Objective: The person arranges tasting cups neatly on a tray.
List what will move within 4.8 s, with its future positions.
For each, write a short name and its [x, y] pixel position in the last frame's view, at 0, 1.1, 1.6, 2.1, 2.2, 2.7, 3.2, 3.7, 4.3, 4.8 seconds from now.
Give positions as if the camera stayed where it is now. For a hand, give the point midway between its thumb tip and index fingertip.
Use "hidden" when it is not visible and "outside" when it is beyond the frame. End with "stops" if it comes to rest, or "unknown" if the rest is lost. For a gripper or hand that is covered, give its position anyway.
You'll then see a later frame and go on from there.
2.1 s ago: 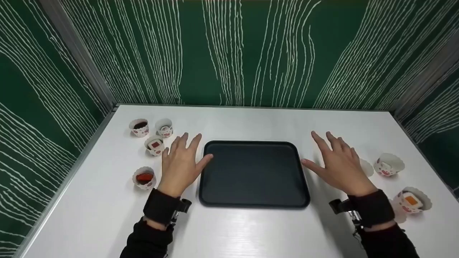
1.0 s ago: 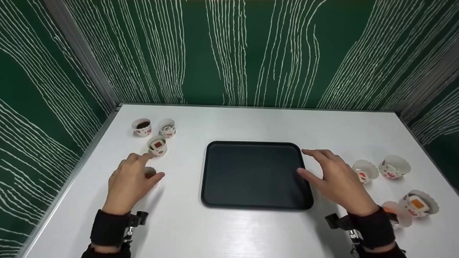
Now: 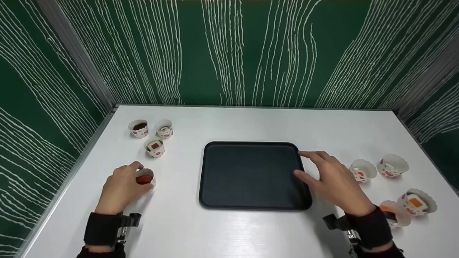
paper cup with red-orange sushi: [145, 178] [150, 175] [173, 162] [208, 157] [216, 158] [240, 165] [247, 167] [248, 166] [252, 164] [256, 162]
left hand: [157, 177] [161, 172] [184, 159] [222, 155] [229, 156] [254, 163] [261, 165] [256, 163] stops
right hand: [306, 160] [301, 162] [291, 164] [277, 164] [274, 164] [265, 164] [263, 167] [261, 168] [258, 165] [260, 162]

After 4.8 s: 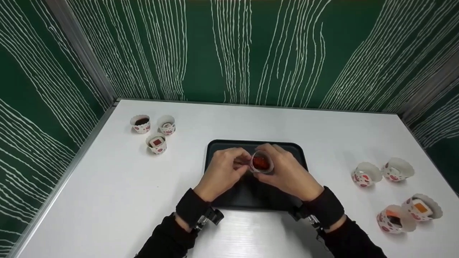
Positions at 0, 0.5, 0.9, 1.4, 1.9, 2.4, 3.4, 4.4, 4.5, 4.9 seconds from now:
paper cup with red-orange sushi: [262, 163] [255, 158] [237, 155] [223, 148] [220, 147] stops
left hand: [260, 162] [236, 147] [208, 135] [196, 131] [193, 130] [193, 130] [195, 131] [216, 138] [218, 141] [221, 146]
right hand: [265, 162] [258, 157] [241, 152] [229, 146] [225, 144] [223, 140] [224, 138] [240, 136] [242, 138] [251, 149]

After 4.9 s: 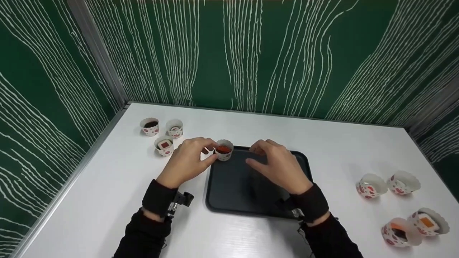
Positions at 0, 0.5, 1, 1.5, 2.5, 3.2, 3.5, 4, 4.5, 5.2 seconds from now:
paper cup with red-centered square sushi roll: [164, 146] [164, 146] [164, 146] [164, 146] [167, 145] [168, 146] [171, 145] [182, 144] [200, 149] [225, 160]
left hand: [227, 151] [215, 144] [190, 135] [179, 136] [176, 142] [176, 144] [180, 143] [191, 142] [210, 149] [237, 160]
right hand: [257, 156] [262, 167] [265, 170] [267, 169] [267, 169] [266, 169] [266, 170] [265, 170] [263, 170] [261, 166]

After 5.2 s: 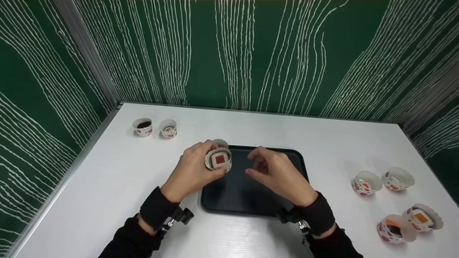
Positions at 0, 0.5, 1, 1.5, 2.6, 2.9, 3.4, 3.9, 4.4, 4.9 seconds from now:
paper cup with red-centered square sushi roll: [219, 160] [231, 165] [235, 167] [236, 166] [248, 168] [251, 168] [244, 166] [241, 160] [239, 156] [240, 154]
left hand: [232, 159] [244, 165] [247, 167] [243, 164] [246, 172] [248, 172] [236, 164] [230, 157] stops
right hand: [256, 165] [253, 168] [253, 169] [253, 167] [252, 169] [251, 168] [248, 165] [245, 160] [246, 155] [247, 152]

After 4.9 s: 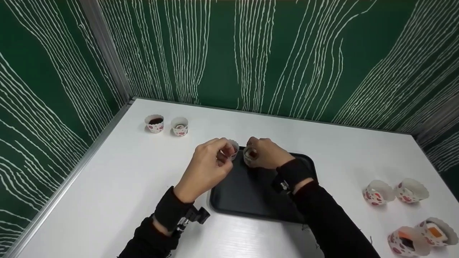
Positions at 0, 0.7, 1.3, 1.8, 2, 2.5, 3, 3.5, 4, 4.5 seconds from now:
left hand: [240, 156] [241, 157] [242, 159] [237, 155] [229, 148] [202, 129] [179, 117] [165, 116] stops
right hand: [257, 155] [257, 151] [257, 148] [266, 148] [270, 152] [282, 165] [291, 182] [301, 186] [324, 183] [323, 183]

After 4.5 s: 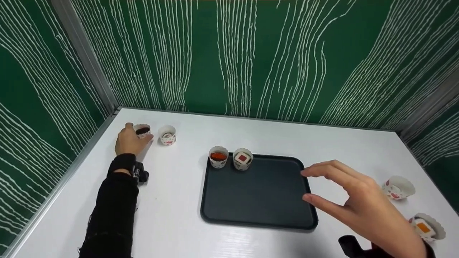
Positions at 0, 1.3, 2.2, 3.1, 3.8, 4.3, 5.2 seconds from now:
paper cup with dark sushi: [142, 132] [143, 134] [156, 135] [201, 152] [230, 169] [244, 184] [256, 197]
left hand: [150, 128] [152, 131] [167, 133] [212, 149] [243, 167] [256, 182] [268, 197]
right hand: [312, 187] [309, 186] [306, 179] [303, 177] [296, 179] [290, 183] [271, 199]

